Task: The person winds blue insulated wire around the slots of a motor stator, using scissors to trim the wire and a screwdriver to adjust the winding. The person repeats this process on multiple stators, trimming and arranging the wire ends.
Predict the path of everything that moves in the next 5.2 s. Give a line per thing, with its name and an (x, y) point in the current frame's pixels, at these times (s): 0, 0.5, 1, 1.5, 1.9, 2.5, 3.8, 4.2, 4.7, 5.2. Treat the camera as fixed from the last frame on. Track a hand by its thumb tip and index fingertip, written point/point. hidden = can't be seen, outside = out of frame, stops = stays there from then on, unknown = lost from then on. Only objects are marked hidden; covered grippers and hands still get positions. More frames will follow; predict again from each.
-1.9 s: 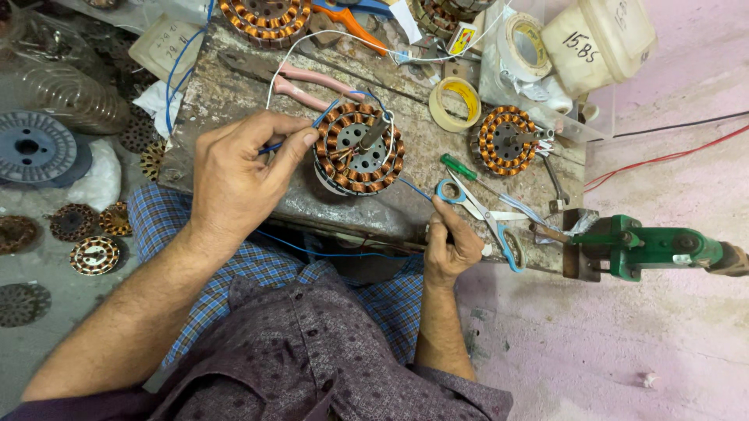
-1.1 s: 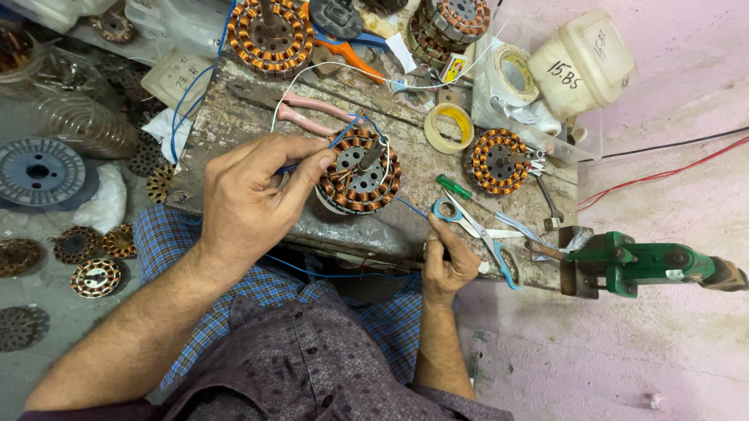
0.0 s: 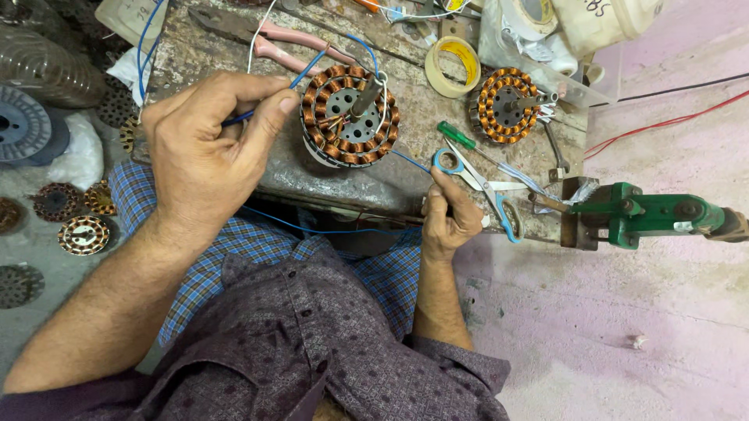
blue insulated wire lead: (428, 172) (430, 172) (431, 172) (432, 173) (432, 173) (430, 171) (406, 182) (405, 179) (407, 180) (391, 176)
left hand: (293, 94)/(277, 83) (286, 97)/(276, 90) (286, 99)/(275, 93) (286, 99)/(276, 90) (288, 100)/(274, 91) (284, 98)/(273, 88) (281, 101)/(268, 90) (278, 102)/(268, 92) stops
right hand: (438, 187)/(439, 170) (438, 189)/(441, 171) (439, 187)/(441, 171) (440, 189)/(443, 171) (440, 188)/(443, 172) (439, 188)/(441, 171) (416, 196)/(416, 181) (417, 194)/(416, 178) (417, 194)/(418, 177) (404, 191)/(405, 173)

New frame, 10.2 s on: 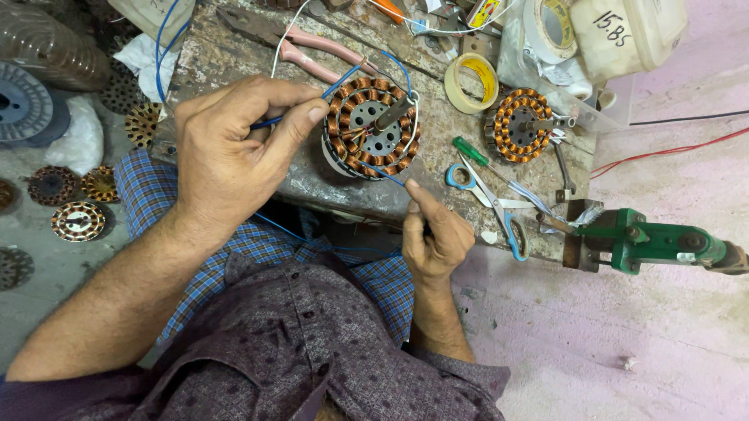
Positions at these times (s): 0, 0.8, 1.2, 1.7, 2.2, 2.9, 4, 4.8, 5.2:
copper-wound motor stator with shaft: (372, 127) (372, 127) (372, 127) (372, 127) (372, 127) (378, 126) (416, 102) (399, 145) (416, 147)
blue insulated wire lead: (323, 96) (321, 96) (321, 97) (253, 140) (295, 214) (248, 176) (240, 81) (316, 92) (353, 92)
blue insulated wire lead: (405, 185) (400, 185) (400, 185) (430, 215) (317, 233) (252, 168) (244, 82) (320, 94) (356, 93)
wide beige masking tape roll: (356, 150) (356, 150) (356, 150) (356, 150) (356, 150) (356, 150) (313, 113) stops
left hand: (320, 105)/(307, 100) (318, 108)/(309, 98) (317, 107)/(308, 97) (257, 155)/(252, 139) (301, 230)/(322, 224) (272, 171)/(284, 160) (304, 91)/(284, 62) (373, 104)/(358, 108) (391, 120)/(373, 106)
right hand: (420, 202)/(416, 182) (417, 205)/(412, 183) (416, 202)/(411, 184) (429, 228)/(447, 220) (309, 238)/(328, 246) (396, 107)/(400, 100) (437, 78)/(390, 62) (411, 141)/(395, 133) (431, 169)/(428, 149)

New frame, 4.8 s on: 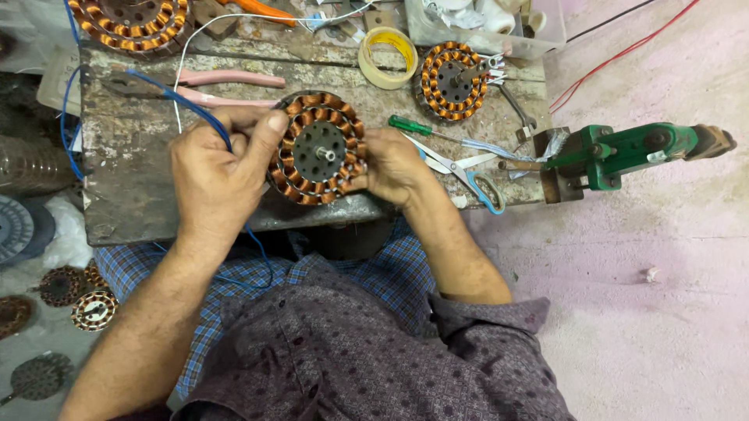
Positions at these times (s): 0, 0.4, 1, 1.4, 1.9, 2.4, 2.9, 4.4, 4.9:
copper-wound motor stator with shaft: (316, 149) (337, 143) (342, 141) (337, 139) (331, 143) (327, 143) (326, 141) (330, 138) (325, 133)
blue insulated wire lead: (214, 125) (260, 109) (260, 121) (256, 116) (247, 122) (248, 122) (249, 123) (259, 130) (257, 130)
blue insulated wire lead: (219, 125) (263, 109) (264, 120) (260, 116) (250, 122) (252, 122) (252, 122) (262, 129) (261, 130)
wide beige masking tape roll: (218, 152) (218, 152) (218, 152) (218, 152) (238, 164) stops
left hand: (276, 116)/(268, 123) (309, 123)/(288, 114) (314, 141)/(307, 109) (318, 140)/(307, 104) (304, 127)/(303, 106) (305, 125)/(302, 108) (304, 131)/(301, 115) (316, 151)/(306, 123) (316, 150)/(308, 125)
right hand: (349, 133)/(332, 130) (379, 153)/(371, 134) (384, 155)/(382, 138) (374, 157)/(371, 144) (366, 166)/(367, 153) (364, 173)/(367, 164) (367, 173)/(372, 163) (366, 175)/(367, 167) (432, 162)/(433, 154)

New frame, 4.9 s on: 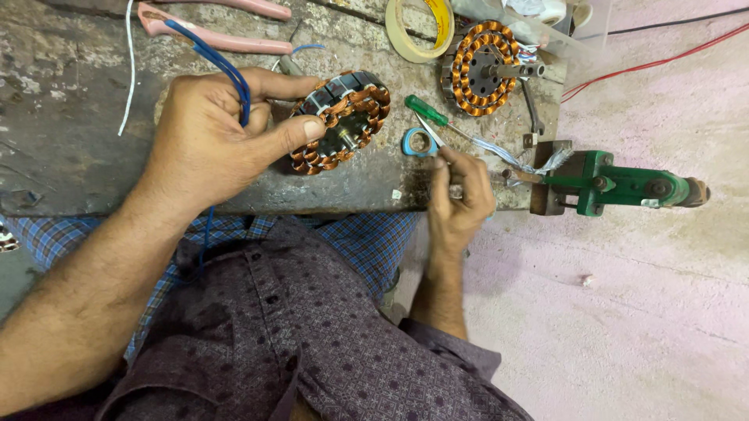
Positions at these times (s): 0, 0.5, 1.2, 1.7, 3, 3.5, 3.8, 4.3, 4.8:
blue insulated wire lead: (241, 87) (245, 88) (262, 93) (263, 88) (255, 93) (253, 94) (252, 95) (250, 95) (247, 99)
blue insulated wire lead: (246, 87) (250, 88) (268, 93) (269, 87) (261, 93) (259, 94) (257, 95) (255, 95) (253, 99)
blue-handled scissors: (455, 166) (456, 168) (449, 175) (437, 168) (428, 185) stops
left hand: (315, 129)/(309, 91) (315, 128)/(310, 88) (310, 141)/(320, 88) (313, 139)/(312, 90) (310, 140)/(307, 94) (310, 141)/(307, 96) (308, 142)/(306, 96) (307, 143)/(304, 97) (301, 142)/(299, 97)
right hand: (438, 156)/(442, 148) (448, 181)/(448, 145) (394, 173)/(423, 166) (378, 164)/(408, 161) (374, 169)/(398, 166) (368, 168)/(392, 167) (367, 170)/(392, 167) (375, 164)/(392, 170) (373, 166)/(388, 170)

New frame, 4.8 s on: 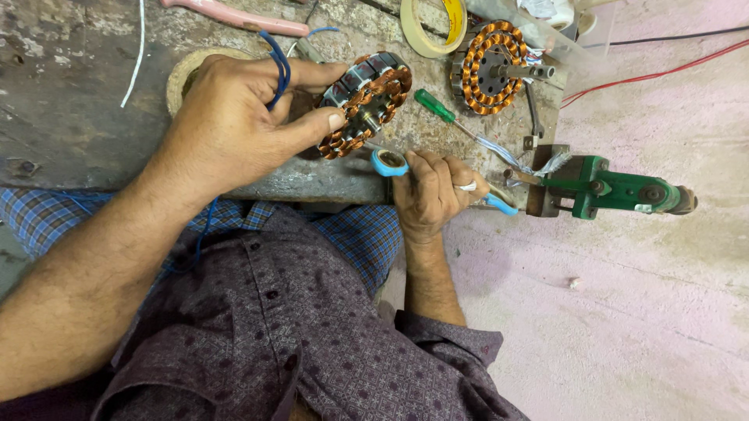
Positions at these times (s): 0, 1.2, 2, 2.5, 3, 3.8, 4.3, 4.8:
blue insulated wire lead: (281, 71) (278, 77) (275, 80) (273, 78) (268, 62) (271, 68) stops
blue insulated wire lead: (287, 71) (285, 77) (283, 80) (281, 77) (274, 62) (276, 68) stops
left hand: (333, 120)/(333, 73) (329, 122)/(328, 71) (327, 126)/(326, 76) (326, 128)/(323, 73) (321, 127)/(315, 82) (333, 125)/(317, 90) stops
right hand: (393, 153)/(409, 158) (395, 149)/(405, 154) (389, 152)/(406, 156) (393, 153)/(407, 155) (396, 152)/(411, 155) (389, 157)/(421, 164) (388, 158)/(418, 170) (390, 157)/(416, 169)

